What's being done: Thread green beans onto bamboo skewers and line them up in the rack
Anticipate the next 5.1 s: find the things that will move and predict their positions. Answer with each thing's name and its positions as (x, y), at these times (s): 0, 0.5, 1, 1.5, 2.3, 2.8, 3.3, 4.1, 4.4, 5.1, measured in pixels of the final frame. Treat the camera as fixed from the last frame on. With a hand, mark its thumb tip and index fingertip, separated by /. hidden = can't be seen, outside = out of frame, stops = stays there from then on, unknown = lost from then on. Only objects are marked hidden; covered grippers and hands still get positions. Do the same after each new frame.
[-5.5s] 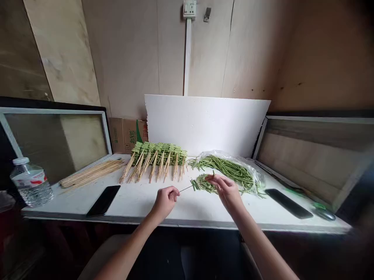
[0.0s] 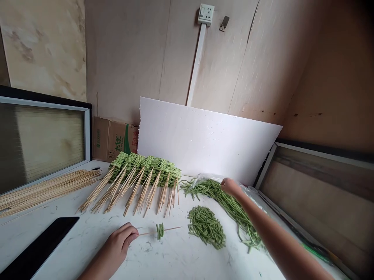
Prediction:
bamboo skewer with green bean pieces: (159, 231) (158, 229) (137, 228) (115, 244) stops
long green bean: hidden (234, 151) (229, 151) (192, 210) (172, 241) outside outside outside outside outside
left hand: (135, 231)/(134, 242) (135, 230)/(135, 241) (116, 221)/(118, 229) unknown
right hand: (219, 185)/(221, 182) (235, 154)/(234, 152) (233, 153)/(231, 152) (193, 219)/(189, 209) (205, 261)/(198, 256) (174, 277)/(172, 266) (189, 273)/(188, 258) outside (192, 271)/(190, 264) (198, 220)/(198, 220)

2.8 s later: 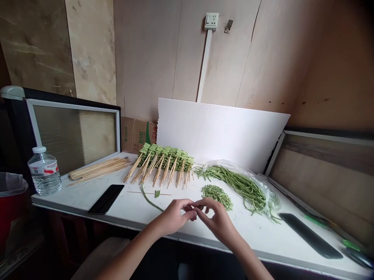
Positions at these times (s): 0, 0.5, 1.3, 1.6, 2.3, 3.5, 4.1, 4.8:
long green bean: (165, 211) (162, 211) (160, 220) (159, 221) (159, 218) (157, 216) (155, 208) (158, 210)
left hand: (198, 211)/(200, 209) (193, 204)/(193, 207) (199, 213)/(198, 221) (193, 205)/(192, 212) (190, 199)/(192, 196) (194, 207)/(195, 210) (186, 198)/(191, 199) (193, 209)/(192, 201)
right hand: (196, 208)/(194, 205) (205, 203)/(204, 199) (199, 209)/(199, 216) (207, 203)/(205, 204) (210, 190)/(210, 191) (196, 206)/(194, 209) (196, 206)/(197, 207) (192, 208)/(191, 208)

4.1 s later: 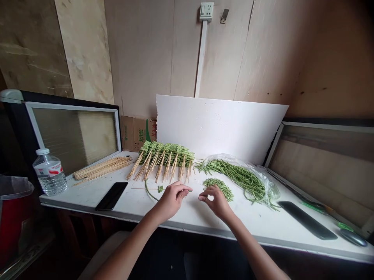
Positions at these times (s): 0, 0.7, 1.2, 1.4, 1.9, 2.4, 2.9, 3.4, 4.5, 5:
long green bean: (159, 201) (163, 203) (163, 201) (163, 199) (161, 199) (161, 198) (164, 198) stops
left hand: (188, 191)/(193, 192) (196, 201)/(194, 194) (195, 200)/(196, 203) (192, 203)/(195, 210) (188, 193)/(192, 196) (191, 197)/(192, 196) (194, 199)/(193, 196) (192, 204)/(195, 209) (194, 203)/(194, 196) (192, 201)/(192, 202)
right hand: (198, 198)/(199, 200) (195, 200)/(194, 201) (196, 200)/(196, 202) (196, 203)/(195, 206) (200, 196)/(199, 201) (205, 193)/(201, 202) (197, 195)/(196, 196) (194, 202)/(195, 206) (202, 194)/(197, 196) (196, 199)/(195, 199)

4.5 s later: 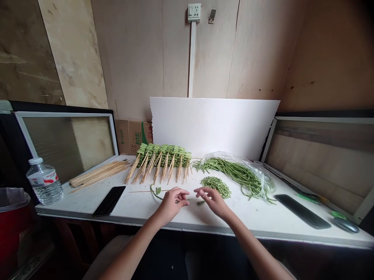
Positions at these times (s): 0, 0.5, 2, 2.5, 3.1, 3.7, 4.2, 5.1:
left hand: (191, 202)/(190, 195) (189, 200)/(189, 201) (185, 198)/(189, 194) (186, 198)/(188, 199) (184, 204)/(189, 214) (182, 195)/(186, 200) (184, 198)/(188, 182) (186, 203)/(192, 212)
right hand: (198, 192)/(194, 194) (193, 198)/(192, 198) (200, 195)/(195, 197) (193, 197)/(191, 198) (197, 205)/(190, 208) (197, 199)/(197, 203) (190, 202)/(188, 197) (194, 203)/(192, 207)

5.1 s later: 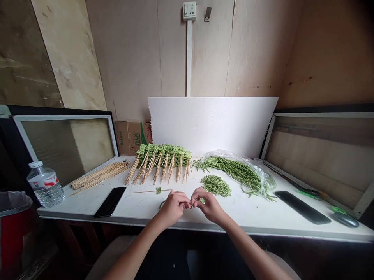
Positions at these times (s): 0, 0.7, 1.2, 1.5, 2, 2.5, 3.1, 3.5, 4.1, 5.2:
long green bean: (165, 202) (176, 195) (179, 197) (182, 198) (185, 194) (185, 196) (188, 196) (186, 203) (178, 194) (188, 195)
left hand: (186, 203)/(192, 211) (182, 190)/(186, 193) (186, 196)/(189, 192) (190, 199)/(190, 194) (184, 196)/(186, 197) (185, 197)/(186, 198) (189, 199)/(190, 199) (186, 202)/(191, 210) (180, 191)/(187, 192) (187, 196)/(188, 195)
right hand: (193, 202)/(192, 206) (197, 198)/(198, 200) (197, 199)/(197, 199) (190, 198)/(189, 197) (208, 221)/(206, 217) (203, 196)/(201, 201) (192, 197)/(191, 197) (190, 202)/(191, 204) (201, 193)/(199, 196) (193, 194)/(192, 195)

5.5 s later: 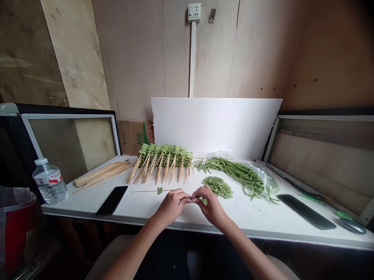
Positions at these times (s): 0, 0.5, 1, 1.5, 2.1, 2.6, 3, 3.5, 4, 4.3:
long green bean: (190, 198) (182, 197) (182, 194) (189, 199) (191, 199) (183, 200) (183, 200) (190, 196) (192, 216) (197, 211)
left hand: (189, 199)/(193, 202) (185, 196)/(190, 198) (182, 195)/(189, 193) (188, 204)/(192, 193) (192, 200)/(193, 203) (187, 194)/(188, 201) (187, 193)/(187, 196) (188, 194)/(187, 193) (192, 214)/(194, 207) (195, 209)/(197, 211)
right hand: (193, 198)/(192, 201) (197, 193)/(196, 194) (202, 197)/(200, 198) (195, 198)/(193, 194) (193, 199)/(193, 200) (197, 195)/(196, 196) (199, 198)/(199, 199) (196, 199)/(196, 195) (200, 193)/(199, 194) (211, 185)/(209, 182)

